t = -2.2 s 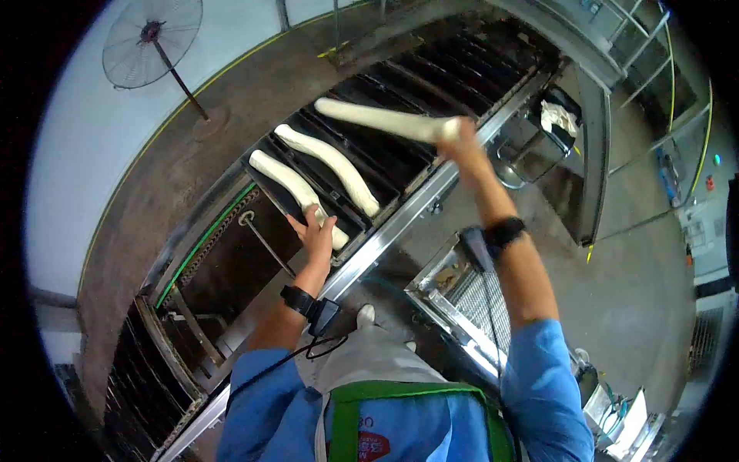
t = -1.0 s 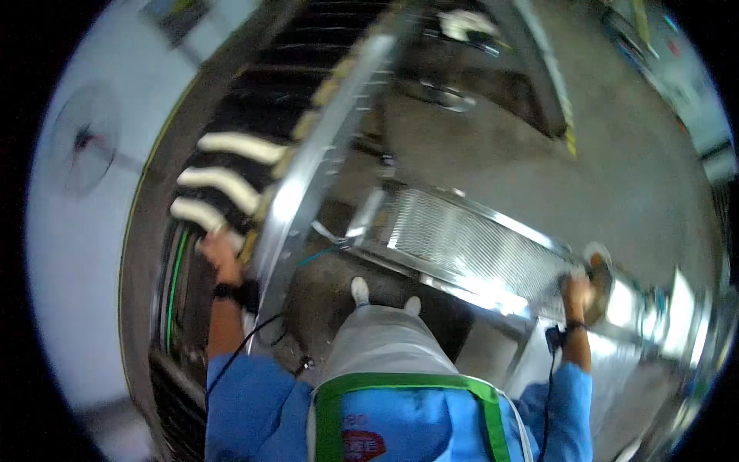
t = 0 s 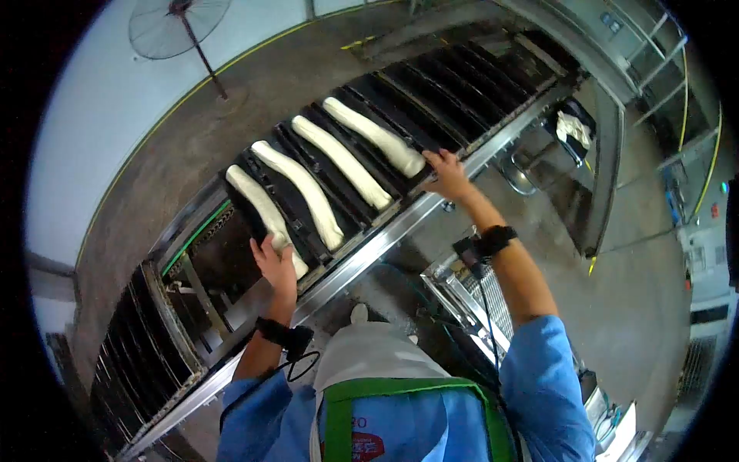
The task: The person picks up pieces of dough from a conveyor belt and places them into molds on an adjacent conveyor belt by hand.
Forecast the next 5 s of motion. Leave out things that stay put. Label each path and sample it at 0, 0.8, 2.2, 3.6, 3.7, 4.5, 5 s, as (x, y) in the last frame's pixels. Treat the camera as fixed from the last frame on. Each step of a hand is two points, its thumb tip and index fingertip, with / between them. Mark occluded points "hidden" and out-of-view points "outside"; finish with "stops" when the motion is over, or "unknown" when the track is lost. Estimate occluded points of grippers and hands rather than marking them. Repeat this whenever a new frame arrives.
long pale dough log: (267, 214) (172, 304) (172, 304) (172, 304) (172, 304) hidden hidden
long pale dough log: (374, 134) (357, 179) (255, 235) (256, 226) stops
long pale dough log: hidden hidden (556, 308) (285, 200) (288, 204) (302, 216) (302, 216)
left hand: (286, 247)/(269, 236) (379, 229)/(378, 210) (296, 282)/(281, 259) (320, 226)/(324, 225) (331, 249)/(332, 247) (371, 215)/(367, 189) (388, 230)/(383, 201)
right hand: (425, 187)/(426, 153) (538, 368)/(548, 359) (655, 321)/(665, 285) (517, 348)/(514, 341) (521, 348)/(519, 341) (552, 369)/(565, 362) (559, 355)/(563, 347)

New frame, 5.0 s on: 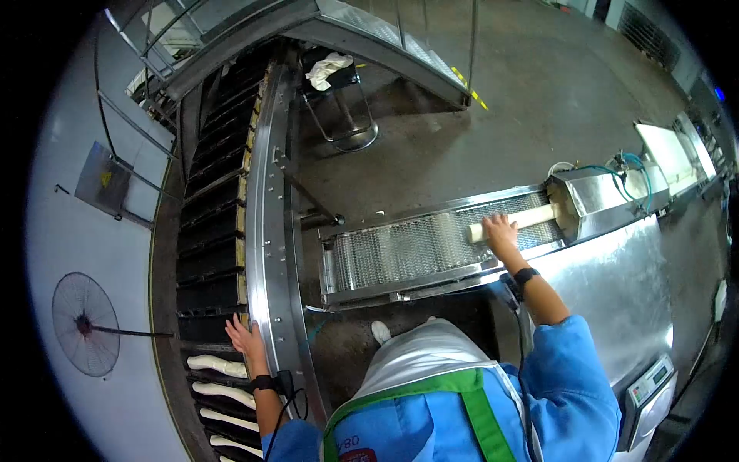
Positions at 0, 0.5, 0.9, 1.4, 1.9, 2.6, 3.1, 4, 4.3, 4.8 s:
long pale dough log: (515, 221) (569, 270) (591, 314) (588, 297) (589, 303) (595, 307) (593, 300) (591, 291) (573, 312) (435, 269)
long pale dough log: hidden hidden hidden (562, 221) (562, 221) (527, 219) (593, 291) (576, 304) (554, 331) (401, 304)
left hand: (254, 324)/(233, 316) (279, 265)/(267, 250) (314, 255)/(301, 236) (298, 276)/(286, 258) (317, 270)/(308, 253) (300, 293)/(293, 278) (398, 260)/(399, 242) (452, 313)/(453, 298) (379, 318)/(379, 303) (245, 327)/(241, 316)
right hand: (490, 230)/(486, 220) (594, 282)/(592, 275) (618, 328)/(617, 331) (605, 293)/(608, 285) (602, 316)/(606, 311) (481, 240)/(470, 221) (620, 330)/(630, 316) (594, 341)/(607, 326) (530, 354)/(544, 336) (420, 275)/(433, 248)

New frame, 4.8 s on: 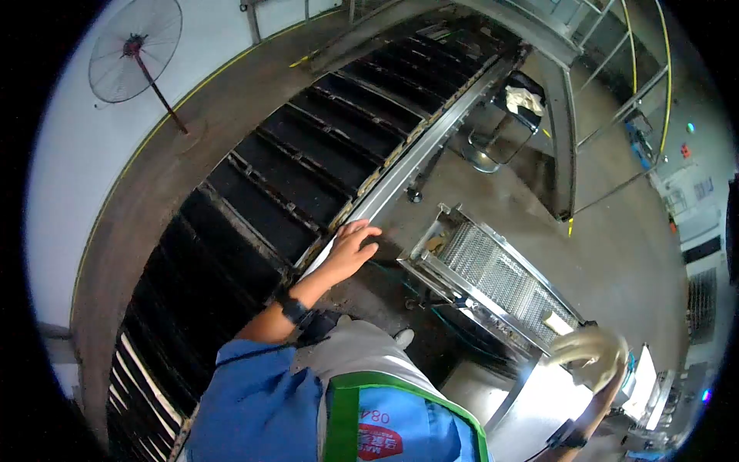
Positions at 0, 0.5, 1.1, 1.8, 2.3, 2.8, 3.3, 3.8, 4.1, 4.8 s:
long pale dough log: (598, 344) (512, 68) (413, 86) (413, 86) (336, 125) (318, 150) (275, 210) stops
long pale dough log: (587, 353) (502, 83) (392, 102) (329, 132) (249, 235) stops
long pale dough log: (559, 325) (559, 325) (559, 325) (524, 286) (444, 91) (348, 136) (348, 145) (314, 162) (298, 172) (309, 178)
long pale dough log: hidden hidden hidden hidden hidden hidden (555, 302) (567, 210) (441, 102) (327, 159)
left hand: (374, 248)/(378, 234) (363, 231)/(365, 212) (393, 176)/(393, 163) (342, 150)/(345, 145) (387, 167)/(384, 161) (365, 193)/(363, 190) (352, 168)/(351, 167) (348, 198)/(335, 185) (359, 210)/(347, 203) (353, 210)/(344, 206)
right hand: (605, 345)/(601, 332) (552, 66)/(537, 66) (504, 191)/(502, 178) (555, 265)/(556, 257) (450, 71)/(441, 76) (470, 181)/(470, 172) (535, 298)/(539, 284) (587, 210)/(591, 197) (481, 102)/(478, 98) (496, 251)/(500, 235)

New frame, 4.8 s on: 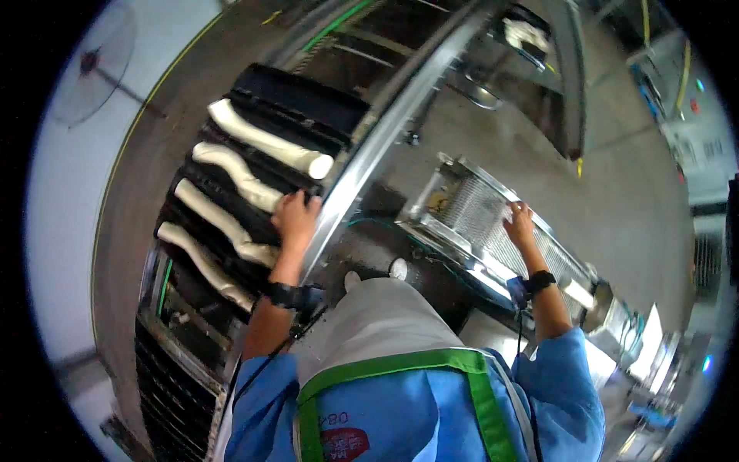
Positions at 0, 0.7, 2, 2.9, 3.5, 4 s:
long pale dough log: (242, 178) (174, 263) stops
long pale dough log: (268, 141) (260, 154) (203, 249) stops
long pale dough log: (580, 295) (590, 282) (194, 215) (205, 199) (206, 201) (217, 203)
left hand: (313, 200)/(302, 195) (271, 155)/(268, 152) (193, 170)/(191, 150) (190, 149)/(190, 149) (188, 144)/(184, 142) (195, 156)/(187, 158)
right hand: (505, 223)/(509, 203) (582, 270)/(587, 262) (254, 235)/(250, 229) (271, 237)/(256, 231) (274, 244)/(265, 233) (276, 258)/(271, 247)

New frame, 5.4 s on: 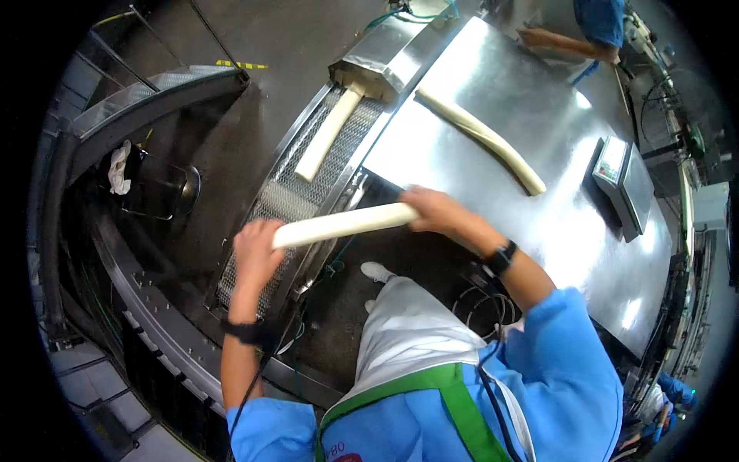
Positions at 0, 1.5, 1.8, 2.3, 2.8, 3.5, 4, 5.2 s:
long pale dough log: (485, 136) (485, 136) (485, 136) (485, 136) (485, 136) (485, 136) (485, 136) (129, 403)
long pale dough log: (344, 223) (478, 141) (478, 141) (462, 133) (131, 437) (206, 449) stops
long pale dough log: (328, 132) (452, 164) (461, 151) (461, 142) (154, 425) (236, 409) (296, 455) (296, 455)
long pale dough log: hidden (348, 108) (348, 108) (348, 108) (348, 108) (348, 108) (348, 108) (182, 398)
left hand: (278, 248)/(280, 227) (451, 167)/(435, 153) (457, 167)/(454, 158) (368, 221)/(370, 217) (232, 439)/(215, 428) (230, 451)/(219, 449) (201, 391)/(192, 384) (164, 453)/(161, 443)
right hand: (416, 224)/(407, 206) (509, 211)/(509, 186) (504, 205)/(509, 177) (489, 179)/(489, 146) unknown

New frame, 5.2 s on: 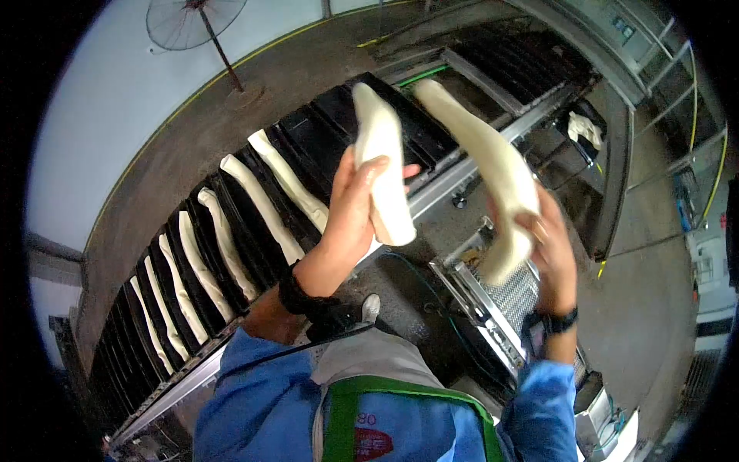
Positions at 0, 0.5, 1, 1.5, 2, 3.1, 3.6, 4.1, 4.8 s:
long pale dough log: (497, 162) (374, 148) (333, 196) (333, 196) (333, 196) (333, 196) (333, 196) (333, 196) hidden
long pale dough log: (288, 180) (288, 180) (288, 180) (288, 180) (288, 180) (265, 241) (265, 246) hidden hidden
long pale dough log: (263, 209) (263, 209) (263, 209) (263, 209) (263, 209) (263, 209) (263, 229) hidden hidden
long pale dough log: (382, 162) (337, 163) (350, 219) (297, 198) (302, 217) (302, 221) (302, 221) (302, 221) hidden
long pale dough log: hidden hidden (544, 445) (537, 438) (556, 385) (358, 183) (363, 184) (418, 184) hidden
left hand: (388, 158)/(381, 135) (358, 197)/(365, 184) (335, 239)/(341, 227) (300, 231)/(315, 219) (297, 184)/(282, 176) (253, 208)/(242, 197) (235, 247)/(227, 234) (384, 132)/(378, 126) (603, 323)/(601, 325)
right hand: (516, 221)/(502, 181) (394, 176)/(388, 174) (548, 415)/(556, 414) (519, 429)/(528, 430) (583, 384)/(590, 369) (366, 200)/(374, 185) (379, 216)/(382, 189) (450, 213)/(447, 203) (538, 396)/(535, 398)

